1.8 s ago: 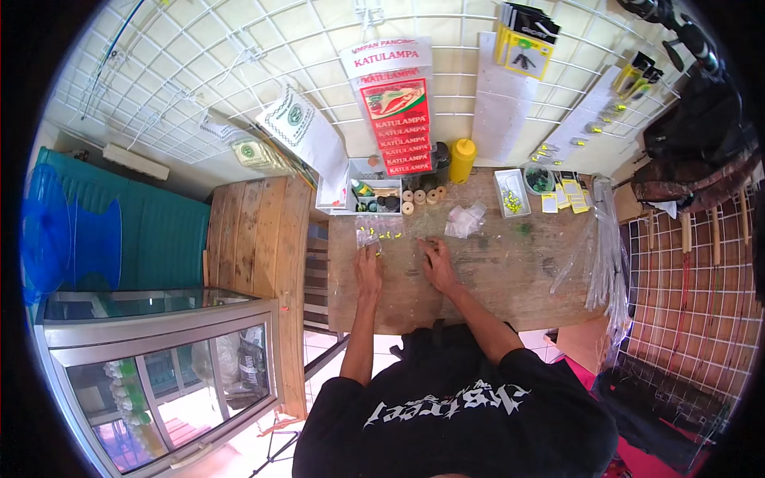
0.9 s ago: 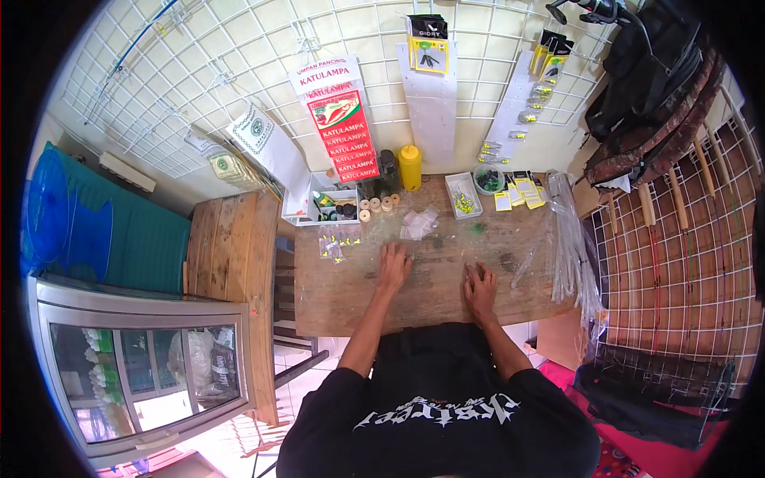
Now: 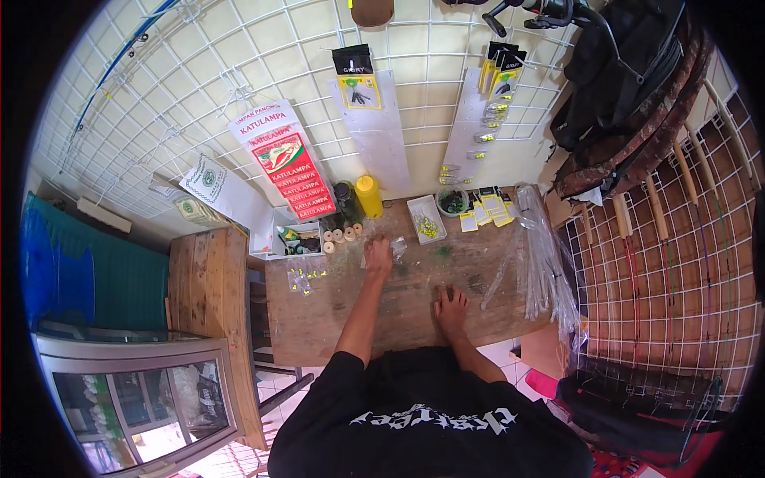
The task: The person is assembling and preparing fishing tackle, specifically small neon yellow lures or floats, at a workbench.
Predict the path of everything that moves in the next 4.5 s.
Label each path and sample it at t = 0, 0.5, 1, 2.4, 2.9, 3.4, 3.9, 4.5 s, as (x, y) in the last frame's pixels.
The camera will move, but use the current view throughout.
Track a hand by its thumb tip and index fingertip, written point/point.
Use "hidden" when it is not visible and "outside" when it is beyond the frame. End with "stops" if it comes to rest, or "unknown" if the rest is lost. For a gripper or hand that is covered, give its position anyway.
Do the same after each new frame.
small clear plastic bag: (397, 246) (409, 272) (417, 297) (428, 301) (427, 308) (427, 303) (424, 313) (422, 312)
left hand: (389, 249)/(389, 236) (401, 271)/(397, 272) (410, 299)/(409, 298) (430, 307)/(426, 299) (428, 312)/(422, 303) (426, 311)/(423, 301) (432, 321)/(427, 304) (427, 322)/(423, 306)
right hand: (435, 303)/(439, 286) (439, 301)/(443, 285) (431, 287)/(431, 278) (431, 301)/(430, 297) (429, 310)/(431, 302) (423, 305)/(423, 295) (427, 309)/(426, 300) (425, 311)/(425, 309)

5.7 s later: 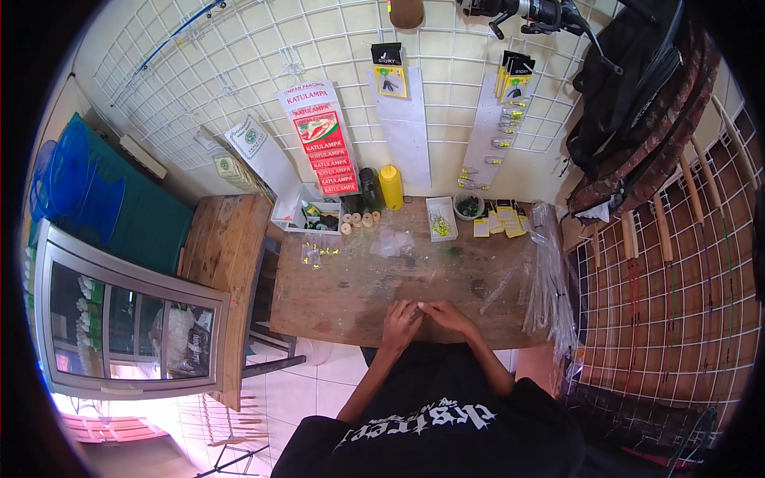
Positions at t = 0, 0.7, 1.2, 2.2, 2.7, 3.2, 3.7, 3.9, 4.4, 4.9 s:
small clear plastic bag: (420, 307) (401, 315) (393, 314) hidden hidden hidden hidden (395, 307) stops
neon yellow beaded hook rig: hidden hidden hidden (450, 226) (442, 263) (446, 260) (433, 264) (425, 269) (408, 268) (404, 286)
left hand: (421, 316)/(418, 304) (412, 314)/(405, 304) (407, 318)/(398, 304) (421, 290)/(410, 270) (438, 275)/(436, 257) (439, 260)/(440, 258) (426, 265)/(424, 264) (417, 273)/(415, 271) (387, 282)/(387, 277) (401, 291)/(400, 281)
right hand: (420, 307)/(420, 315) (450, 269)/(448, 269) (441, 225)/(445, 225) (454, 227)/(451, 222) (442, 266)/(447, 253) (450, 260)/(454, 251) (442, 265)/(442, 264) (439, 265)/(438, 259) (433, 263)/(433, 256) (409, 291)/(408, 284)

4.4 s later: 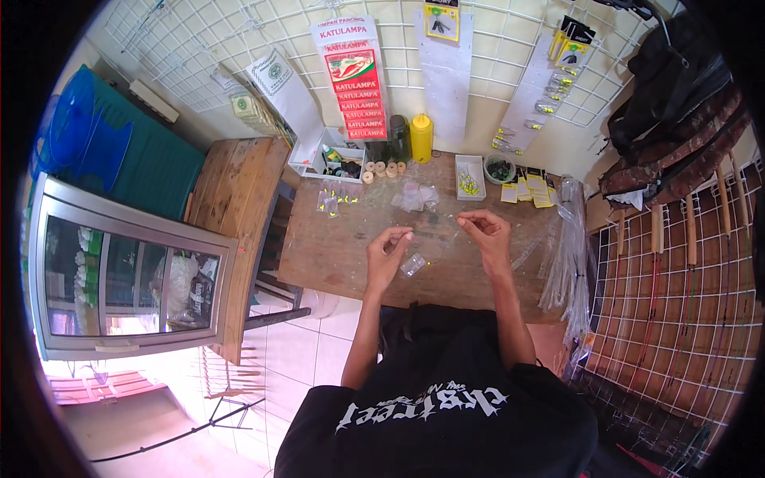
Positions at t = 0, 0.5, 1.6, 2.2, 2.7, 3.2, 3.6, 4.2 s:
neon yellow beaded hook rig: (434, 223) (429, 242) (396, 253) (415, 247) (420, 242) (436, 241) (440, 248) (431, 247)
left hand: (410, 236)/(410, 231) (425, 247)/(424, 236) (396, 255)/(393, 245) (409, 253)/(409, 242) (411, 250)/(412, 240) (428, 248)/(435, 238) (435, 253)/(441, 242) (428, 249)/(432, 245)
right hand: (461, 221)/(462, 214) (434, 248)/(432, 241) (430, 264)/(432, 258) (426, 250)/(426, 242) (435, 245)/(434, 237) (443, 245)/(449, 234) (447, 250)/(454, 241) (446, 256)/(447, 248)

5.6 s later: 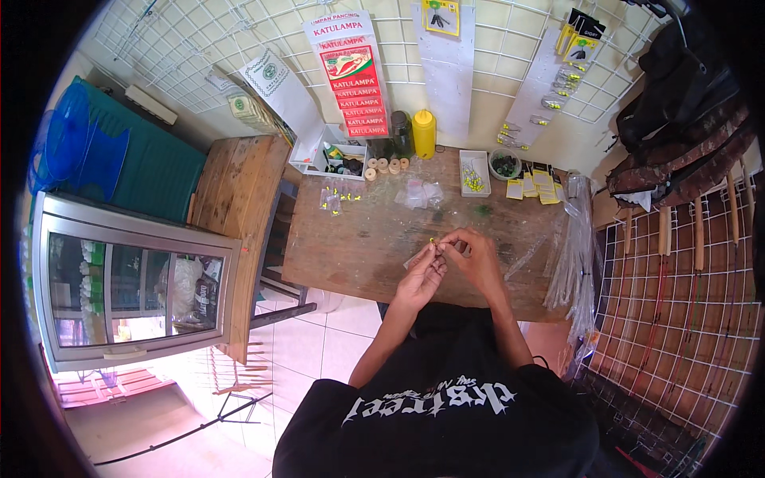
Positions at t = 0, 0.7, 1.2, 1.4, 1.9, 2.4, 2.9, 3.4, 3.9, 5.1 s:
neon yellow beaded hook rig: (432, 240) (431, 240) (426, 251) (405, 251) (381, 246) (385, 243) (387, 241) (396, 222) (407, 213) (417, 218)
neon yellow beaded hook rig: hidden hidden hidden hidden hidden hidden (479, 154) (464, 144) (412, 212) (420, 217)
left hand: (429, 245)/(437, 242) (427, 244)/(435, 239) (425, 256)/(424, 249) (405, 256)/(402, 247) (382, 248)/(379, 240) (385, 247)/(384, 238) (385, 247)/(383, 238) (395, 226)/(397, 217) (407, 219)/(409, 209) (418, 221)/(421, 218)
right hand: (445, 248)/(446, 241) (448, 253)/(448, 248) (461, 245)/(461, 241) (479, 197)/(479, 194) (467, 175)/(469, 173) (470, 173)/(469, 174) (476, 155)/(478, 152) (467, 148)/(465, 142) (418, 217)/(418, 209) (430, 219)/(427, 214)

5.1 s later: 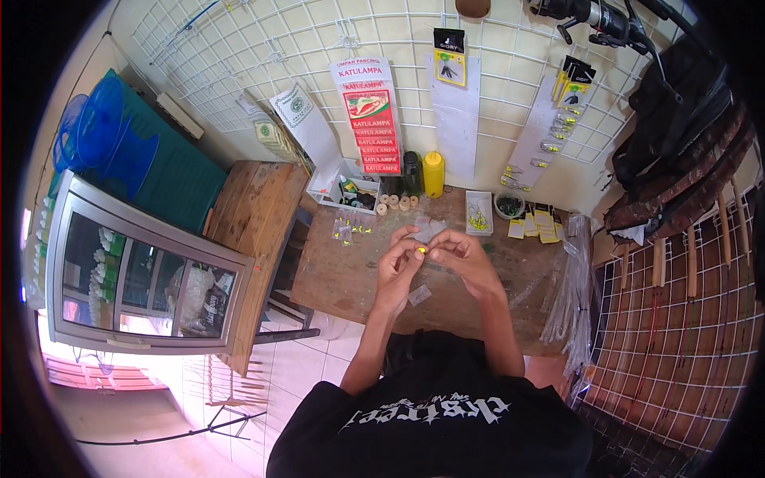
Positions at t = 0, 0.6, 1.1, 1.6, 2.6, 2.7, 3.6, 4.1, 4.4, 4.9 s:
neon yellow beaded hook rig: (421, 251) (418, 248) (402, 243) (413, 248) (382, 258) (389, 266) (419, 250) (410, 260) (417, 259) (424, 279)
neon yellow beaded hook rig: (423, 250) (419, 248) (402, 244) (415, 248) (383, 254) (399, 251) (420, 249) (411, 260) (418, 259) (425, 279)
left hand: (421, 254)/(424, 251) (419, 253)/(420, 252) (402, 247)/(406, 246) (413, 253)/(416, 249) (382, 260)/(388, 251) (376, 261)/(383, 246) (418, 256)/(418, 248) (411, 255)/(411, 252) (410, 258)/(412, 256) (420, 269)/(423, 268)
right hand: (433, 252)/(430, 247) (434, 253)/(433, 244) (448, 262)/(446, 258) (423, 251)/(420, 244) (418, 253)/(421, 249) (417, 248)/(419, 244) (424, 247)/(426, 243) (437, 225)/(438, 222) (435, 256)/(434, 250) (429, 273)/(425, 268)

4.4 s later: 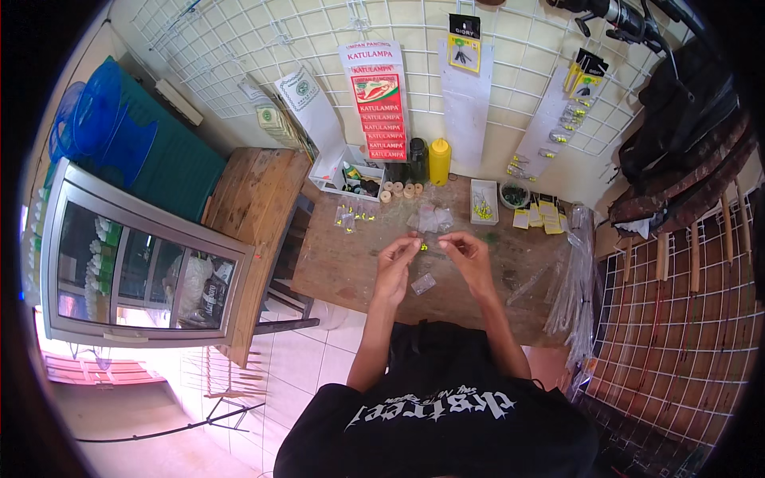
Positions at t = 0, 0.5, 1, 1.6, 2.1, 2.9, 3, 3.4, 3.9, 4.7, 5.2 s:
neon yellow beaded hook rig: (423, 247) (431, 267) (436, 273) (436, 267) (434, 267) (433, 268) (433, 267) (432, 270) (433, 269) (410, 261) (408, 261)
neon yellow beaded hook rig: (424, 247) (432, 267) (437, 273) (436, 267) (435, 267) (434, 268) (434, 267) (433, 270) (433, 269) (410, 261) (408, 261)
left hand: (417, 246)/(419, 244) (427, 258)/(430, 256) (430, 262)/(429, 258) (427, 256)/(428, 254) (425, 255)/(424, 250) (421, 254)/(422, 251) (421, 253)/(422, 249) (423, 256)/(420, 252) (419, 252)/(418, 247) (401, 248)/(394, 248) (396, 242)/(392, 243)
right hand: (442, 244)/(441, 238) (436, 261)/(432, 257) (436, 270)/(436, 264) (436, 270)/(440, 264) (434, 269)/(435, 264) (435, 271)/(439, 266) (436, 271)/(438, 265) (435, 273)/(436, 266) (434, 269)/(436, 264) (418, 263)/(420, 259) (415, 263)/(417, 258)

